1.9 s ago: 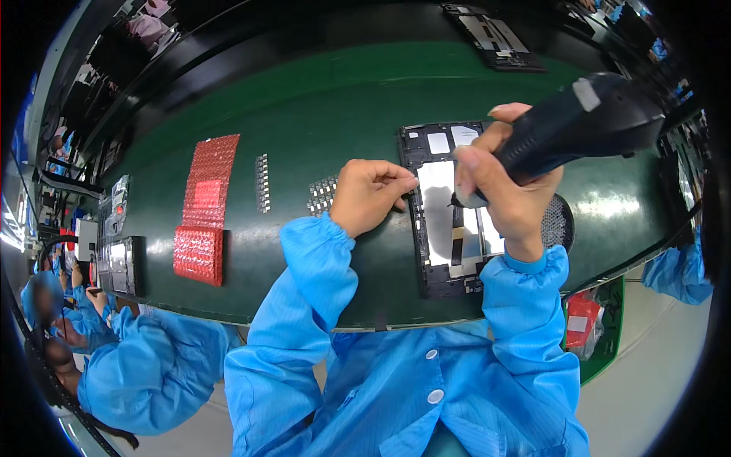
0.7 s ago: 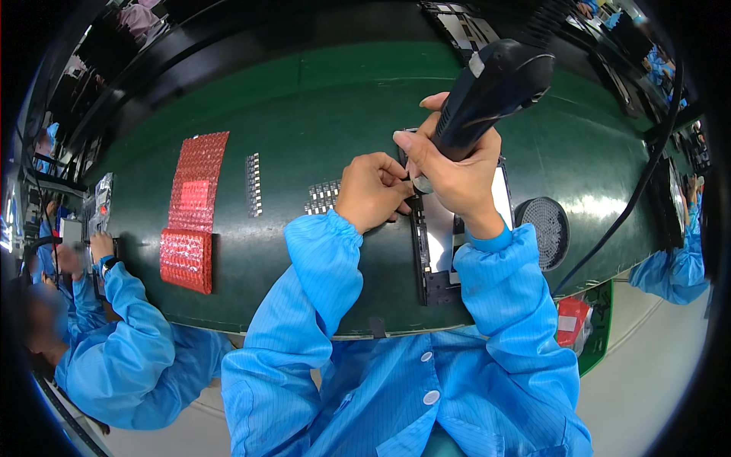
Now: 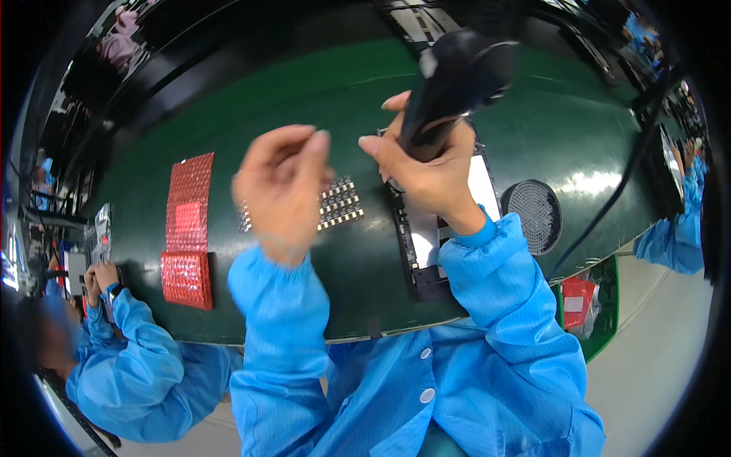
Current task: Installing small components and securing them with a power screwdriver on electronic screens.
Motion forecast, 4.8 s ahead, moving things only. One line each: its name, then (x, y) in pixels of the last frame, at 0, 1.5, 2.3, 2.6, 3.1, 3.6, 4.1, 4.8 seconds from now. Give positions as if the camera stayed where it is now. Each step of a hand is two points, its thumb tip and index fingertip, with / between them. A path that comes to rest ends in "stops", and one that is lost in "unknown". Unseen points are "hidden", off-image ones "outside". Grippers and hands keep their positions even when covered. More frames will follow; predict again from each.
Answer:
black power screwdriver: (448, 91) (590, 154) (600, 158) (576, 135) (433, 63) (425, 73) (423, 84) (565, 131)
open tablet screen assembly: (440, 217) (440, 217) (440, 217) (440, 217) (440, 217) (440, 217) (440, 217) (434, 188)
left hand: (327, 148)/(318, 137) (436, 235)/(431, 211) (457, 269)/(457, 250) (411, 283)/(405, 263) (416, 244)/(400, 204) (418, 241)/(399, 201) outside (406, 282)/(420, 262)
right hand: (373, 143)/(394, 106) (530, 157)/(546, 139) (542, 160)/(560, 137) (514, 135)/(536, 97) (357, 116)/(373, 84) (357, 126)/(370, 93) (355, 136)/(365, 105) (465, 162)/(489, 117)

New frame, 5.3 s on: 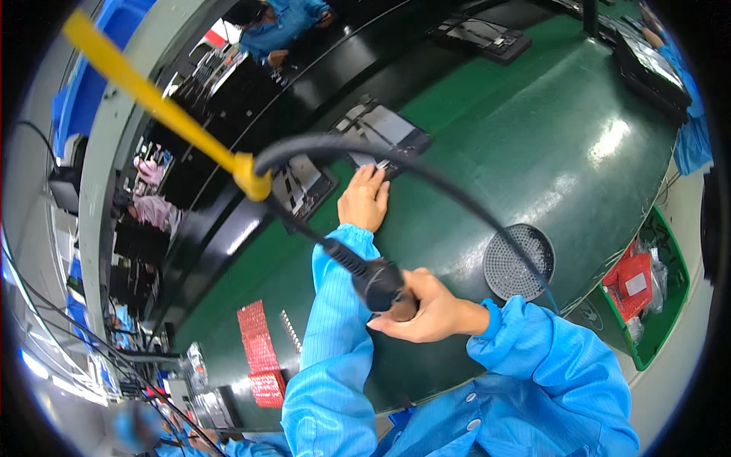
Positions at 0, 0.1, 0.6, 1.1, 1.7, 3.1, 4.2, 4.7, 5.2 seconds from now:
black power screwdriver: (384, 290) (378, 284) (368, 293) (427, 216) (380, 207) (516, 206) (541, 169) (538, 172) (539, 199)
open tablet screen assembly: (380, 135) (363, 133) (293, 178) stops
open tablet screen assembly: (299, 186) (299, 186) (296, 181) (303, 193) (293, 225) (417, 280) stops
left hand: (384, 188)/(380, 174) (369, 179)/(364, 164) (287, 226)/(284, 203) (310, 232)/(306, 208) (296, 260)/(288, 237) (385, 341)/(367, 320) (336, 353)/(317, 332) (320, 342)/(315, 327) (357, 306)/(354, 301)
right hand: (374, 326)/(376, 300) (372, 321)/(372, 296) (373, 324)/(362, 289) (395, 271)/(407, 248) (352, 244)/(359, 225) (465, 221)/(475, 171) (482, 212)/(494, 182) (479, 214)/(490, 185) (472, 224)/(485, 180)

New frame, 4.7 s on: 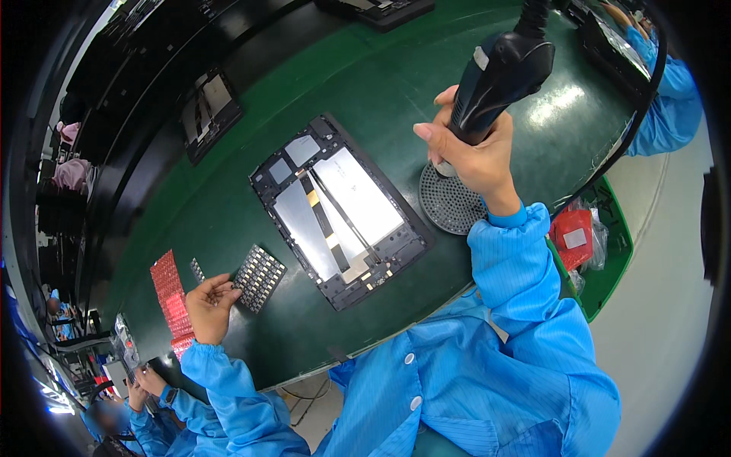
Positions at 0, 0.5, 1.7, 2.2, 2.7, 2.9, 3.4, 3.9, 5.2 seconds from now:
black power screwdriver: (493, 89) (509, 99) (231, 136) (234, 137) (229, 153) (232, 155) (395, 53) (495, 79) (475, 86)
left hand: (238, 294)/(229, 277) (271, 246)/(268, 240) (288, 213)/(286, 217) (287, 214)/(287, 216) (282, 213)/(282, 216) (243, 231)/(243, 225) (257, 280)/(242, 266) (252, 279)/(247, 284) (294, 277)/(291, 275)
right hand: (419, 129)/(434, 99) (416, 127)/(436, 76) (218, 203)/(212, 174) (220, 203)/(214, 174) (219, 218)/(213, 190) (220, 218)/(213, 191) (312, 154)/(317, 76) (417, 122)/(433, 86) (406, 130)/(423, 96)

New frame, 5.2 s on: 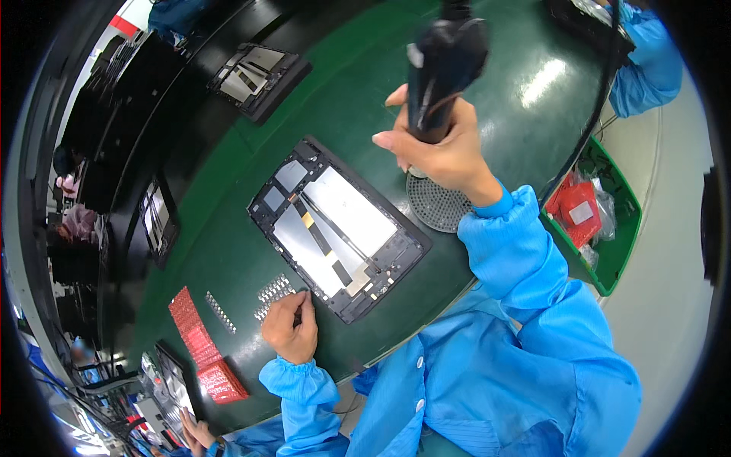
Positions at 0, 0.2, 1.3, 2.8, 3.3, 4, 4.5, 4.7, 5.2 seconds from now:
black power screwdriver: (440, 82) (452, 65) (213, 167) (381, 130) (357, 170) (312, 196) (427, 91) (474, 45) (464, 64)
open tablet screen assembly: (338, 228) (338, 228) (338, 228) (252, 197) (189, 192) (162, 220) stops
open tablet screen assembly: (260, 82) (260, 82) (260, 82) (260, 82) (260, 82) (200, 127) (288, 194) (322, 228) (329, 227)
left hand: (303, 296)/(300, 294) (315, 291)/(311, 287) (272, 283)/(269, 276) (275, 253)/(260, 247) (192, 237)/(191, 235) (208, 170)/(200, 165) (310, 281)/(300, 243) (356, 320)/(340, 287) (414, 281)/(381, 241)
right hand: (380, 140)/(391, 104) (357, 137)/(368, 92) (216, 229)/(211, 203) (340, 181)/(337, 139) (325, 232)/(321, 200) (307, 231)/(300, 199) (353, 166)/(358, 127) (397, 108)/(403, 62) (403, 114)/(411, 82)

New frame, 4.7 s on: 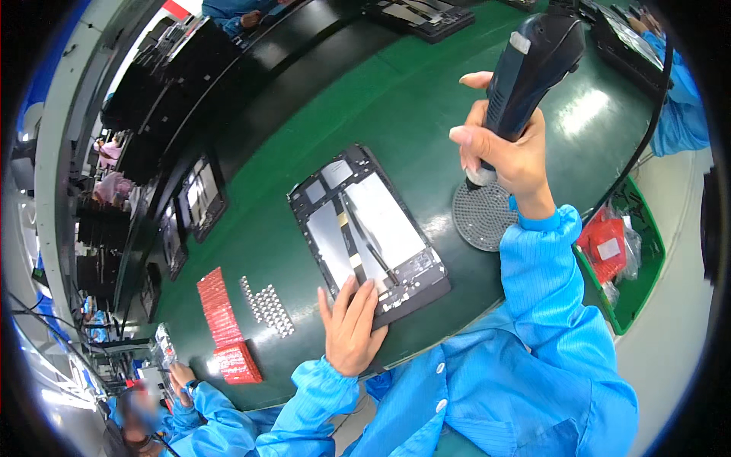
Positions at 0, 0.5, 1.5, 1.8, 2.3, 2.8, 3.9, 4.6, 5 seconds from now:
black power screwdriver: (528, 82) (517, 98) (528, 101) (474, 127) (308, 159) (288, 168) (290, 173) (534, 89) (510, 93)
open tablet screen assembly: (368, 234) (374, 233) (381, 244) stops
sheet of small metal components: (272, 311) (272, 311) (272, 311) (272, 311) (272, 311) (272, 311) (292, 297) (306, 295) (305, 302)
left hand: (383, 325)/(374, 292) (444, 296)/(419, 254) (329, 282)/(326, 276) (331, 262)/(328, 257) (337, 234)/(333, 233) (337, 237)/(338, 237) (352, 328)/(328, 310) (303, 304)/(284, 296) (299, 307)/(282, 300)
right hand: (454, 134)/(463, 90) (456, 139)/(467, 108) (457, 139)/(470, 106) (396, 188)/(406, 135) (276, 238)/(272, 198) (270, 231)/(268, 200) (272, 231)/(267, 204) (464, 126)/(477, 96) (452, 130)/(464, 102)

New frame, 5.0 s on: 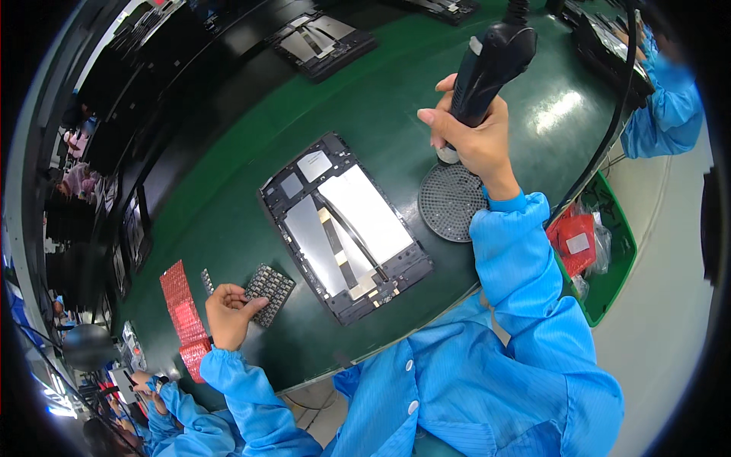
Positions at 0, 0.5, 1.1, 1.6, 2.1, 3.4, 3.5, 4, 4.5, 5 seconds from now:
black power screwdriver: (487, 80) (473, 80) (220, 140) (230, 143) (228, 153) (373, 162) (363, 174) (341, 189) (317, 185) (487, 82)
open tablet screen assembly: (344, 228) (344, 228) (344, 228) (344, 228) (344, 228) (192, 169) (189, 160) (178, 159) stops
open tablet screen assembly: (322, 43) (322, 43) (322, 43) (322, 43) (322, 43) (322, 43) (322, 43) (263, 72) (272, 100) (352, 233)
sheet of small metal components: (268, 294) (264, 292) (263, 274) (243, 280) (243, 282) (234, 299) stops
left hand: (262, 299)/(245, 292) (249, 296)/(242, 293) (255, 268)/(252, 264) (236, 268)/(233, 265) (239, 276)/(238, 268) (219, 208)/(210, 204) (210, 197)/(202, 194) (253, 135)/(249, 113) (266, 169)/(256, 141) (376, 314)/(360, 292)
right hand: (424, 114)/(437, 88) (413, 118)/(427, 89) (211, 217)/(208, 181) (220, 206)/(216, 179) (220, 218)/(217, 191) (363, 197)/(331, 169) (368, 197)/(329, 181) (341, 227)/(325, 205) (330, 213)/(316, 200) (509, 87)/(436, 82)

